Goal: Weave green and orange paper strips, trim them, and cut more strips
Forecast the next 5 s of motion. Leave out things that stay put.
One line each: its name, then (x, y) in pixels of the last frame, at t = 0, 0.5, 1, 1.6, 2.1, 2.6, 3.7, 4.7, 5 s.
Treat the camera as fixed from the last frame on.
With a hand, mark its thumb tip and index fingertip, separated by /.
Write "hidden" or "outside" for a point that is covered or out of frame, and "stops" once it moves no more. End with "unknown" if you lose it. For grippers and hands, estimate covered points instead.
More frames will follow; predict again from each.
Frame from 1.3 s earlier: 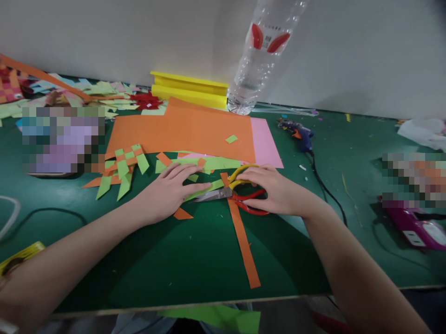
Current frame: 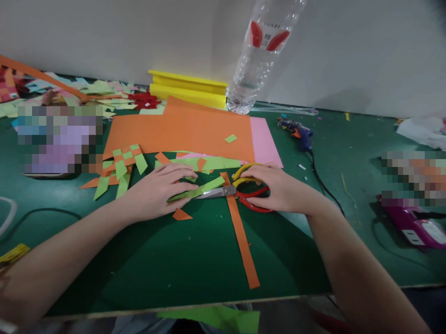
scissors with red and yellow handles: (236, 189) (244, 186) (241, 189) (237, 188) (240, 188) (236, 192) (230, 195) stops
left hand: (189, 196)/(195, 191) (192, 196)/(203, 186) (192, 190)/(207, 185) (188, 188)/(206, 188) (187, 188)/(206, 187) (188, 187)/(205, 188) (188, 188)/(205, 187) (189, 186)/(206, 184) (189, 184)/(198, 175)
right hand: (248, 200)/(238, 182) (254, 196)/(246, 180) (252, 198)/(242, 182) (248, 199)/(237, 181) (251, 198)/(240, 182) (247, 202)/(236, 184) (241, 206)/(232, 189) (243, 206)/(235, 189) (245, 205)/(236, 188)

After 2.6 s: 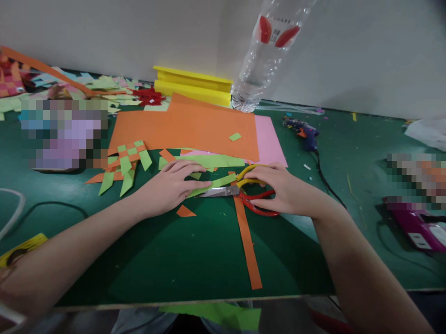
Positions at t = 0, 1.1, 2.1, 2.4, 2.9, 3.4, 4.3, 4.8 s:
narrow green paper strip: (201, 190) (201, 189) (201, 188) (200, 188) (203, 181) (204, 179) (209, 184) (207, 183)
left hand: (192, 185)/(209, 185) (192, 185)/(209, 185) (193, 183)/(210, 182) (194, 181)/(202, 172) (195, 187)/(202, 177) (191, 183)/(201, 175) (197, 186)/(206, 180) (199, 185)/(207, 178)

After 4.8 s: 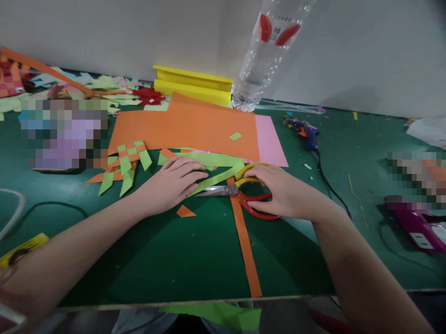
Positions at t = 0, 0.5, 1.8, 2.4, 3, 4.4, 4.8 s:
left hand: (199, 185)/(207, 178) (194, 184)/(208, 185) (194, 185)/(208, 185) (194, 184)/(208, 186) (193, 184)/(207, 185) (193, 183)/(201, 181) (191, 182)/(198, 180)

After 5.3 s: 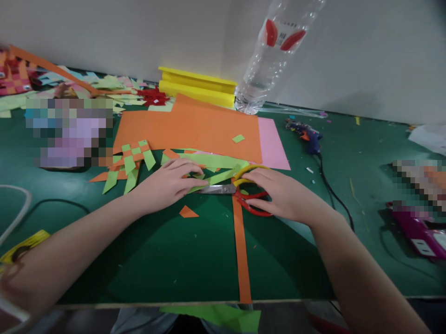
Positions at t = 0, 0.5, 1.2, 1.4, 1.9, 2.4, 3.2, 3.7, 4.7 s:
scissors with red and yellow handles: (236, 189) (237, 188) (235, 191) (234, 192) (231, 194) (228, 200) (232, 199) stops
left hand: (194, 183)/(205, 185) (192, 184)/(204, 186) (193, 184)/(205, 186) (192, 183)/(204, 186) (190, 182)/(205, 186) (190, 182)/(206, 185) (189, 176)/(202, 175) stops
right hand: (247, 201)/(240, 181) (247, 197)/(240, 178) (248, 201)/(239, 183) (245, 203)/(237, 184) (242, 206)/(233, 187) (240, 209)/(231, 191) (244, 210)/(239, 191) stops

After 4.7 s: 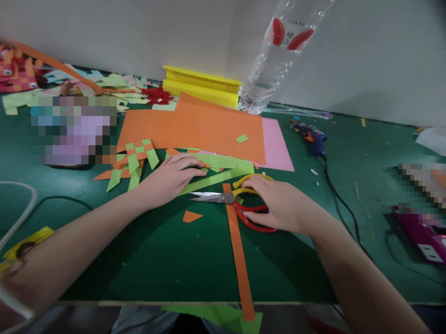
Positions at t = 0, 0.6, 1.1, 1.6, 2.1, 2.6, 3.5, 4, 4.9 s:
scissors with red and yellow handles: (234, 199) (235, 198) (236, 198) (236, 198) (231, 199) (227, 198) (225, 197) (224, 198) (219, 198)
left hand: (192, 175)/(204, 176) (191, 176)/(205, 177) (192, 176)/(204, 177) (192, 176)/(204, 177) (195, 177)/(205, 178) (199, 185)/(205, 176) (197, 183)/(201, 166) stops
right hand: (244, 211)/(240, 191) (245, 209)/(241, 189) (245, 210)/(241, 190) (247, 211)/(242, 191) (241, 211)/(235, 192) (237, 210)/(232, 192) (235, 209)/(229, 189) (235, 210)/(230, 190) (231, 210)/(227, 191)

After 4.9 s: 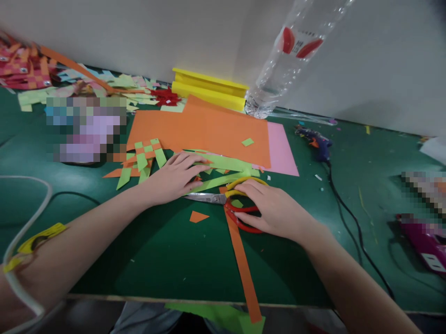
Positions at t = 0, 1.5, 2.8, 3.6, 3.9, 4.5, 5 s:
scissors with red and yellow handles: (226, 199) (223, 201) (253, 195) (280, 159) (285, 158) stops
orange paper strip: (239, 252) (239, 252) (239, 252) (239, 252) (239, 252) (220, 200) (234, 207)
narrow green paper strip: (215, 182) (215, 182) (216, 177) (215, 176) (215, 176) (224, 174) (234, 192)
left hand: (203, 182)/(210, 170) (203, 183)/(209, 170) (201, 176)/(208, 167) (222, 224)/(233, 207) (222, 230)/(236, 216) (214, 195)/(222, 188) (217, 203)/(222, 202)
right hand: (237, 212)/(233, 193) (234, 212)/(229, 193) (264, 205)/(257, 192) (283, 168)/(293, 149) (268, 185)/(264, 184) (248, 204)/(239, 189) (253, 192)/(241, 183)

